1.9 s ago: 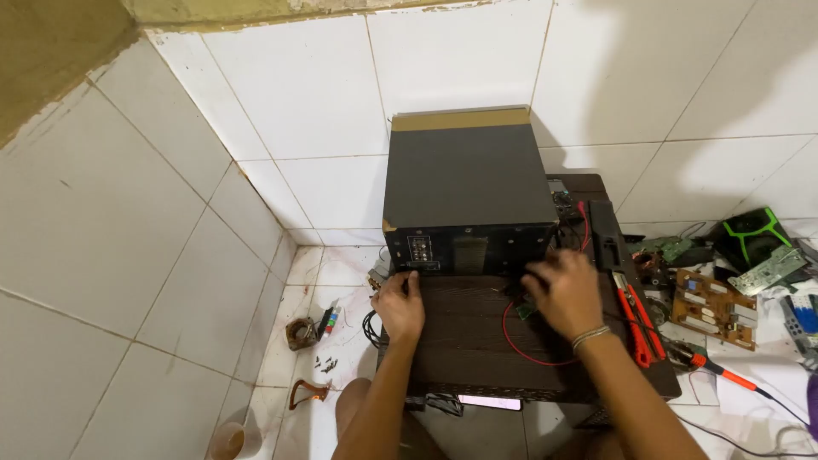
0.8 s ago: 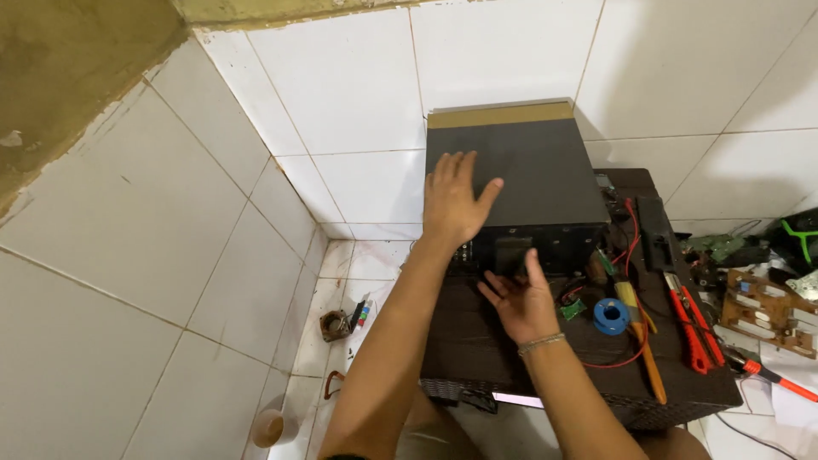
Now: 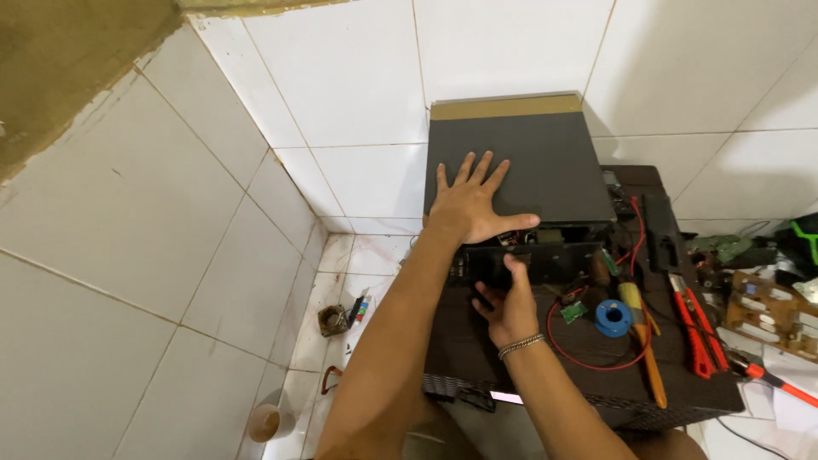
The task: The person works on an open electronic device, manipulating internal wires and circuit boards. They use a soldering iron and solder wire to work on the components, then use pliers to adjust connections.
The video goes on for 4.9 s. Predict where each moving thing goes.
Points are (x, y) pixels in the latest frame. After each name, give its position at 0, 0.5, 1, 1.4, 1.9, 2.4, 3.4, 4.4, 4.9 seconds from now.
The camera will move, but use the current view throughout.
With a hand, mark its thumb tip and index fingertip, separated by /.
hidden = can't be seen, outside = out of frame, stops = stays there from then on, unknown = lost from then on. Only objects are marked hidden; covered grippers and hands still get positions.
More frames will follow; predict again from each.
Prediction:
black rear panel with circuit boards and transformer: (524, 263) (514, 277) (511, 288) (509, 289) (509, 284) (508, 290) (507, 287) (506, 278) (506, 278)
left hand: (540, 221)/(505, 166) (425, 239)/(397, 224) (434, 297)/(442, 295) (435, 300)/(438, 296) (435, 294)/(445, 285) (441, 309)/(449, 284) (433, 287)/(450, 266) (473, 291)/(483, 292) (476, 294)/(485, 299)
right hand: (506, 251)/(501, 263) (510, 296)/(505, 295) (505, 312)/(498, 316) (508, 316)/(499, 322) (510, 311)/(500, 321) (512, 321)/(510, 340) (503, 314)/(491, 314) (530, 339)/(520, 334) (514, 290)/(518, 265)

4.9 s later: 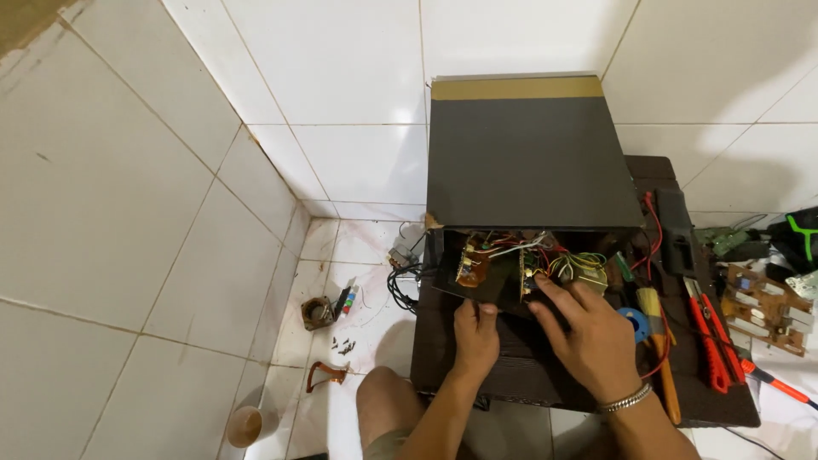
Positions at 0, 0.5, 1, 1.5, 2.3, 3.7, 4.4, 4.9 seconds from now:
gray cable with white connector: (516, 248) (516, 248) (516, 248) (516, 248) hidden hidden hidden (520, 274)
left hand: (492, 306)/(497, 307) (495, 307)/(494, 318) (495, 309)/(493, 320) (491, 308)/(497, 313) (485, 301)/(490, 281) (455, 286)/(483, 294) (457, 272)/(484, 307) (456, 278)/(477, 305)
right hand: (537, 305)/(543, 276) (546, 292)/(546, 281) (546, 296)/(546, 281) (591, 285)/(592, 271) (482, 267)/(479, 259) (479, 266)/(487, 272) (482, 265)/(482, 273) (548, 262)/(545, 248)

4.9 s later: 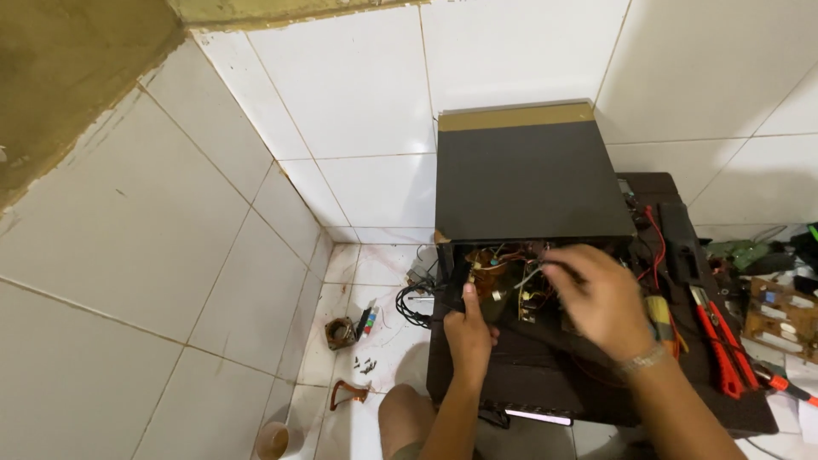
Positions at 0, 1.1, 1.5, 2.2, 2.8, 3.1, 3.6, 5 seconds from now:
black rear panel with circuit boards and transformer: (530, 304) (536, 315) (537, 316) (539, 308) (539, 321) (544, 320) (543, 307) (547, 297)
gray cable with white connector: (523, 281) (532, 265) stops
left hand: (467, 290)/(489, 317) (460, 321)/(503, 357) (484, 323)/(510, 353) (481, 316)/(523, 346) (452, 326)/(496, 341) (454, 329)/(496, 343) (448, 322)/(470, 338) (458, 324)/(476, 332)
right hand: (548, 269)/(545, 257) (573, 312)/(605, 290) (584, 306)/(609, 290) (586, 299)/(610, 295) (623, 360)/(616, 349) (614, 345)/(597, 336) (603, 341)/(594, 330) (613, 329)/(601, 314)

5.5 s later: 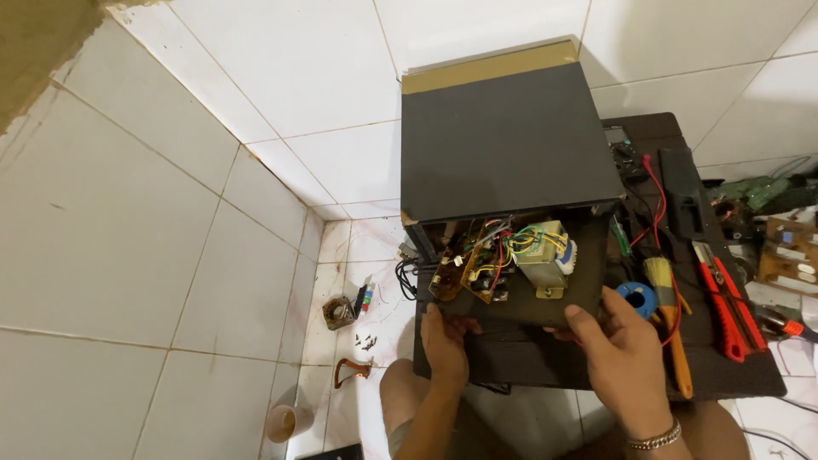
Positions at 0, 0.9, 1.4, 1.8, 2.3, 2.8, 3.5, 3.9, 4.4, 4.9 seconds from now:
left hand: (429, 306)/(449, 312) (428, 309)/(451, 305) (435, 304)/(453, 301) (441, 305)/(465, 314) (470, 310)/(467, 303) (475, 304)/(474, 302) (476, 305)/(473, 302) (477, 308)/(474, 306) (484, 309)/(479, 308) (485, 315)/(480, 311)
right hand: (576, 315)/(573, 288) (566, 314)/(566, 292) (574, 324)/(576, 292) (580, 324)/(579, 294) (580, 324)/(581, 294) (578, 325)/(583, 294) (584, 320)/(583, 292) (583, 332)/(577, 308) (578, 332)/(568, 326) (583, 317)/(601, 321)

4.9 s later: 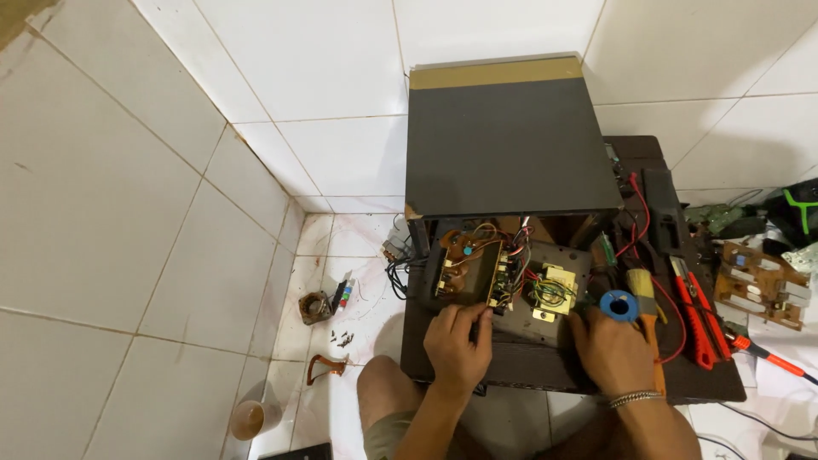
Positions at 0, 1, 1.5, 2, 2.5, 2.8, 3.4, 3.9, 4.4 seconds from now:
left hand: (487, 311)/(483, 307) (487, 315)/(483, 318) (489, 315)/(486, 315) (489, 320)/(486, 315) (434, 289)/(421, 286) (443, 287)/(429, 285) (441, 287)/(436, 283) (443, 286)/(437, 282) (434, 285)/(424, 273)
right hand: (575, 319)/(590, 323) (551, 262)/(547, 254) (536, 261)/(536, 252) (540, 269)/(526, 258) (523, 273)/(518, 257) (528, 272)/(522, 256) (541, 279)/(528, 275) (531, 306)/(523, 299) (529, 324)/(519, 296)

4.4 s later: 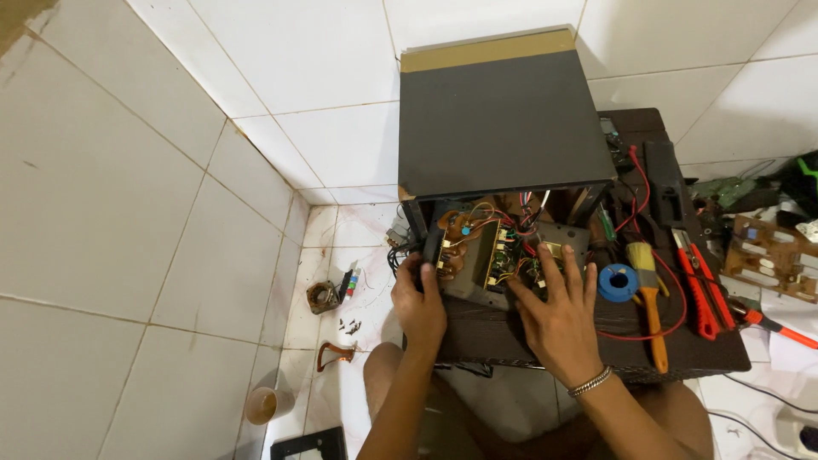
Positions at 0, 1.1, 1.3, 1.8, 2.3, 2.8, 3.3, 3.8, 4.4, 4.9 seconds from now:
black rear panel with circuit boards and transformer: (505, 264) (500, 277) (498, 280) (481, 276) (472, 271) (472, 280) (474, 280) (481, 285) stops
left hand: (428, 269)/(419, 257) (425, 290)/(429, 290) (424, 292)/(426, 298) (450, 292)/(452, 297) (423, 286)/(422, 304) (425, 263)/(427, 261) (427, 259)/(429, 260) (437, 271)/(440, 276) (439, 269)/(444, 276) (439, 264)/(443, 278)
right hand: (522, 303)/(511, 276) (552, 285)/(576, 263) (555, 275)/(575, 250) (549, 258)/(548, 229) (548, 264)/(529, 252) (492, 258)/(496, 258) (500, 261)/(497, 258) (500, 258)/(523, 242) (498, 261)/(519, 248) (502, 261)/(517, 252)

